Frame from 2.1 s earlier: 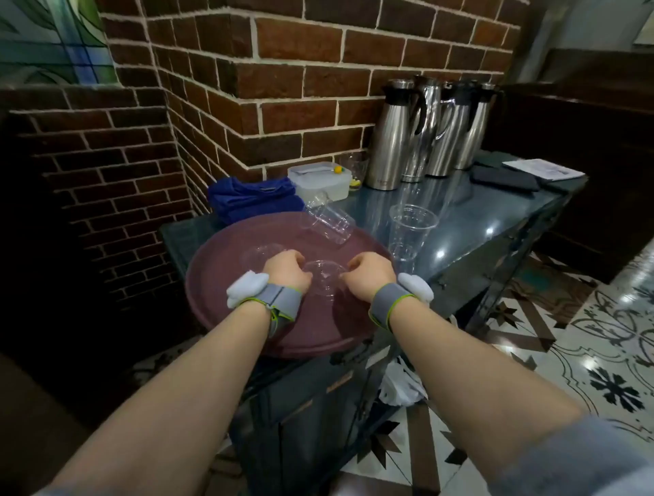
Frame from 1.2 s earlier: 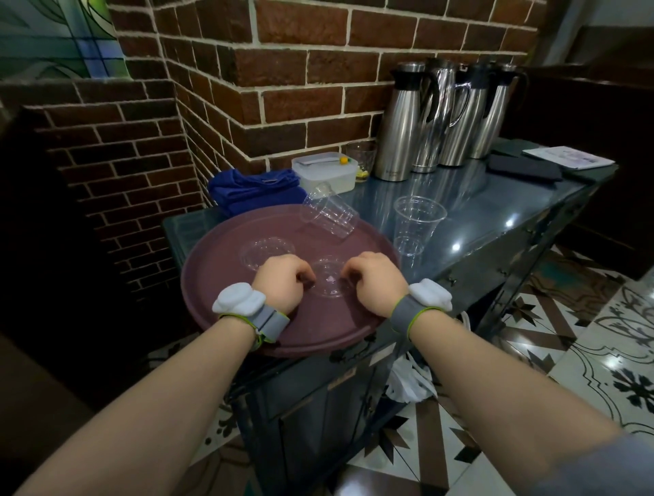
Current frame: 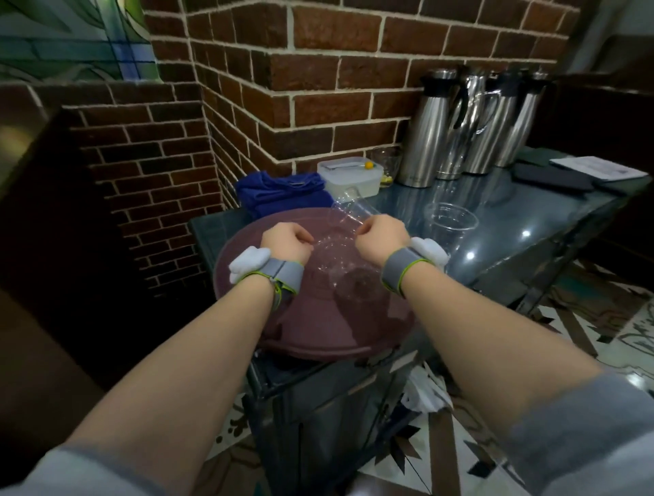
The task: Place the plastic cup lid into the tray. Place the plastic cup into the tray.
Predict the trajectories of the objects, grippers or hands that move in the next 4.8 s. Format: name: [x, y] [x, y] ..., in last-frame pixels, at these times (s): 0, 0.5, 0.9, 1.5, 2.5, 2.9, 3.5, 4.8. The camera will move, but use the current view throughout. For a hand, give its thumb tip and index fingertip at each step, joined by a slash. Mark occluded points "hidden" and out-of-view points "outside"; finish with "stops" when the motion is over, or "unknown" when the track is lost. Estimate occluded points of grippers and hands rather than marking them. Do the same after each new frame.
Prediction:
clear plastic cup lid: [358, 286] [352, 281] [306, 274] [291, 274] stops
clear plastic cup lid: [335, 256] [352, 278] [305, 272] [291, 273] stops
clear plastic cup: [354, 209] [354, 209] [354, 209] [346, 208] [357, 232] [367, 255] stops
clear plastic cup: [449, 228] [449, 228] [449, 228] [449, 228] [449, 228] [449, 228] [449, 228] [384, 199]
left hand: [307, 244]/[314, 241] [325, 265]/[331, 258] [273, 256]/[285, 252] [284, 223]/[278, 201] [352, 242]/[332, 221] [360, 275]/[347, 246] [416, 202]/[403, 159] [376, 204]/[361, 155]
right hand: [365, 237]/[355, 238] [382, 271]/[373, 265] [337, 262]/[327, 260] [337, 217]/[346, 199] [344, 256]/[367, 230] [355, 282]/[382, 253] [453, 219]/[486, 190] [385, 208]/[401, 163]

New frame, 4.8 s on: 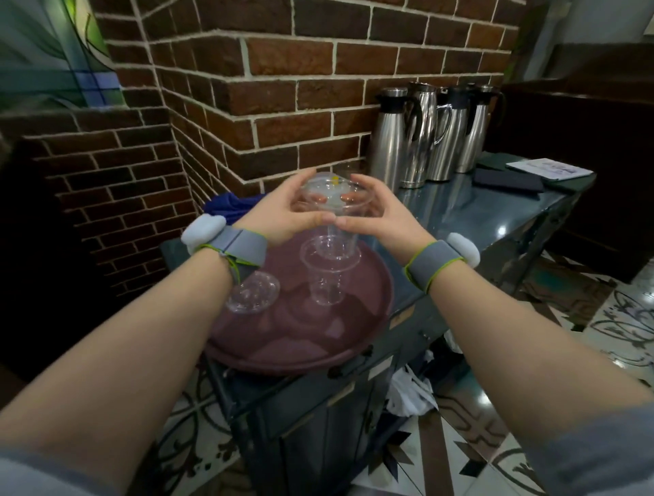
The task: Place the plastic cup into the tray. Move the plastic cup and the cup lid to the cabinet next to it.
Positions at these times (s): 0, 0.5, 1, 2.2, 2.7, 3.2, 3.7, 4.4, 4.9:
clear plastic cup lid: [251, 294] [251, 294] [251, 294] [249, 292] [166, 294] outside outside outside outside
clear plastic cup lid: [251, 291] [251, 291] [251, 291] [249, 290] [166, 293] outside outside outside outside
clear plastic cup: [329, 272] [328, 275] [333, 273] [295, 268] [242, 255] outside outside outside outside
clear plastic cup: [334, 216] [328, 268] [333, 269] [296, 263] [243, 249] outside outside outside outside
left hand: [328, 221]/[313, 175] [327, 287]/[311, 228] [293, 270]/[280, 225] [227, 278]/[231, 270] [150, 289]/[146, 286] outside outside outside unknown
right hand: [335, 225]/[350, 181] [331, 281]/[341, 234] [333, 289]/[360, 238] [287, 282]/[310, 241] [238, 265]/[253, 225] outside/[4, 279] outside outside outside

